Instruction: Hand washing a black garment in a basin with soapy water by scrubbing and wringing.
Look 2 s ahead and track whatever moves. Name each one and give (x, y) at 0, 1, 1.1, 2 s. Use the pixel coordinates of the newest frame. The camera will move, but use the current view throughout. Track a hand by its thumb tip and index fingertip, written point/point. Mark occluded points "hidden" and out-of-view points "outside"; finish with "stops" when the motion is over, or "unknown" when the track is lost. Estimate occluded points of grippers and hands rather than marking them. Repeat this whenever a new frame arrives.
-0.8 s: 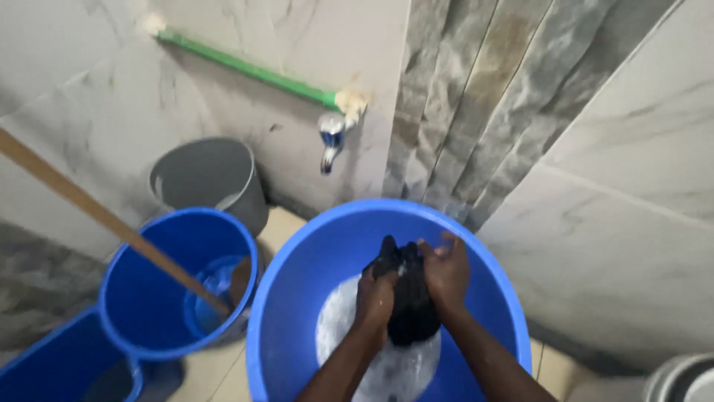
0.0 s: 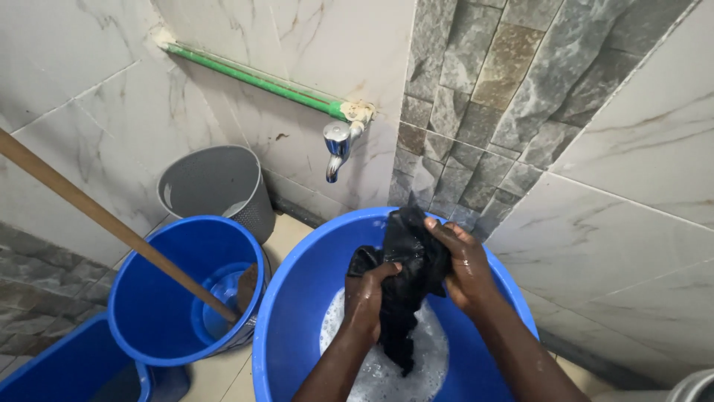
black garment: (404, 279) (416, 289) (422, 289) (396, 284)
left hand: (401, 264)/(393, 251) (396, 260)/(405, 247) (401, 278)/(410, 252) (351, 233)/(352, 233)
right hand: (428, 224)/(438, 234) (449, 223)/(447, 229) (454, 220)/(455, 233) (443, 244)/(443, 233)

